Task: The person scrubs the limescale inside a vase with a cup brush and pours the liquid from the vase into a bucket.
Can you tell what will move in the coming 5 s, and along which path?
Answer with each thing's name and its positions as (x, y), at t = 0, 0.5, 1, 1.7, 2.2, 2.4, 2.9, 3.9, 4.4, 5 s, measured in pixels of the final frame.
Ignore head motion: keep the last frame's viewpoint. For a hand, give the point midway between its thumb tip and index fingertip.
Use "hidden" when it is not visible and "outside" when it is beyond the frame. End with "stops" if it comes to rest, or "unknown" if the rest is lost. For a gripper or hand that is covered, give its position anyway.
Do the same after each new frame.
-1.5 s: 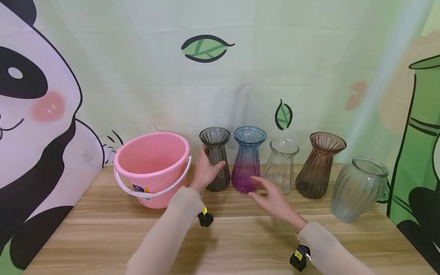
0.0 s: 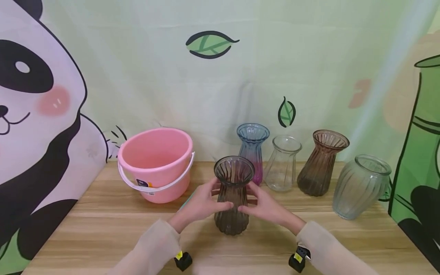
smoky gray ribbed glass vase: (232, 196) (237, 206) stops
cup brush with yellow sponge and blue handle: hidden (172, 223) (172, 223) (176, 221) (179, 219) (180, 219) (177, 209) (155, 146) (184, 152) (216, 147)
left hand: (229, 185) (233, 193) (222, 195) (203, 187) (203, 189) (205, 189) (209, 162) (102, 127) (130, 120) (193, 101)
right hand: (234, 188) (238, 194) (238, 195) (239, 202) stops

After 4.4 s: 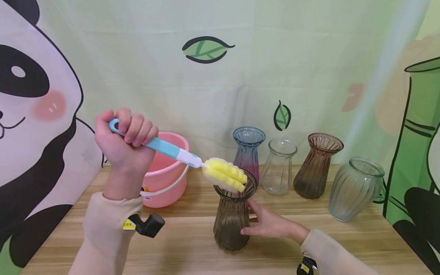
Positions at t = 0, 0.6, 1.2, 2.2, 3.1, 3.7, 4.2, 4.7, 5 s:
cup brush with yellow sponge and blue handle: (180, 155) (212, 150) (223, 163) (235, 203) (232, 179) (236, 195) (235, 206) (234, 202) (231, 181)
left hand: (126, 123) (189, 105) (209, 117) (232, 160) (231, 131) (237, 150) (237, 163) (234, 156) (229, 134)

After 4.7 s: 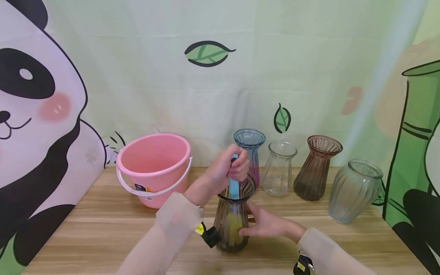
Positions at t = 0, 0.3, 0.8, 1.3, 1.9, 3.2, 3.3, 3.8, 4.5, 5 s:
cup brush with yellow sponge and blue handle: (234, 201) (231, 180) (235, 195) (234, 206) (234, 198) (236, 204) (236, 205) (233, 187) (232, 190) (235, 204)
left hand: (234, 157) (230, 135) (234, 151) (235, 166) (233, 155) (237, 163) (237, 164) (232, 141) (228, 146) (234, 160)

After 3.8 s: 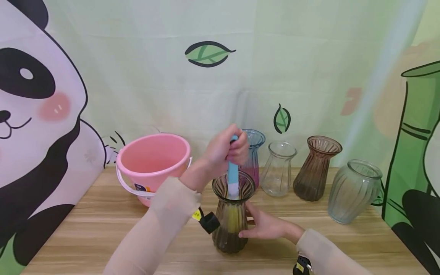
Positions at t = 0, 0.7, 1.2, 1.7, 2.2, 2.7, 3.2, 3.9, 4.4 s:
cup brush with yellow sponge and blue handle: (233, 187) (232, 190) (235, 204) (235, 203) (233, 176) (235, 191) (236, 205) (233, 184) (232, 182)
left hand: (232, 141) (228, 146) (234, 160) (234, 158) (230, 128) (234, 146) (235, 161) (232, 138) (230, 136)

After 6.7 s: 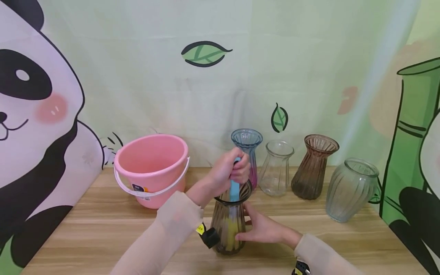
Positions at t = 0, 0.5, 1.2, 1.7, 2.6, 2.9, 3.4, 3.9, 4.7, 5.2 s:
cup brush with yellow sponge and blue handle: (234, 204) (234, 205) (227, 178) (218, 166) (198, 156) (191, 158) (123, 157) (143, 176) (160, 203) (166, 216)
left hand: (236, 161) (236, 161) (222, 128) (202, 117) (165, 111) (152, 119) (56, 134) (136, 134) (205, 171) (209, 188)

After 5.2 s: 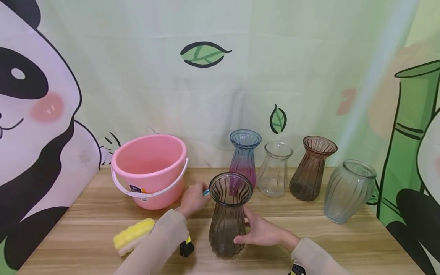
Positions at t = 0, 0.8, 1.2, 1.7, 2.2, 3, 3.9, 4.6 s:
smoky gray ribbed glass vase: (228, 216) (228, 216) (228, 216) (228, 216) (228, 215) (218, 191) (204, 150) (203, 136)
left hand: (208, 189) (210, 198) (202, 189) (151, 166) (116, 160) (120, 163) stops
right hand: (230, 211) (229, 213) (229, 207) (225, 200) (222, 201) (210, 174) (183, 142) (182, 141)

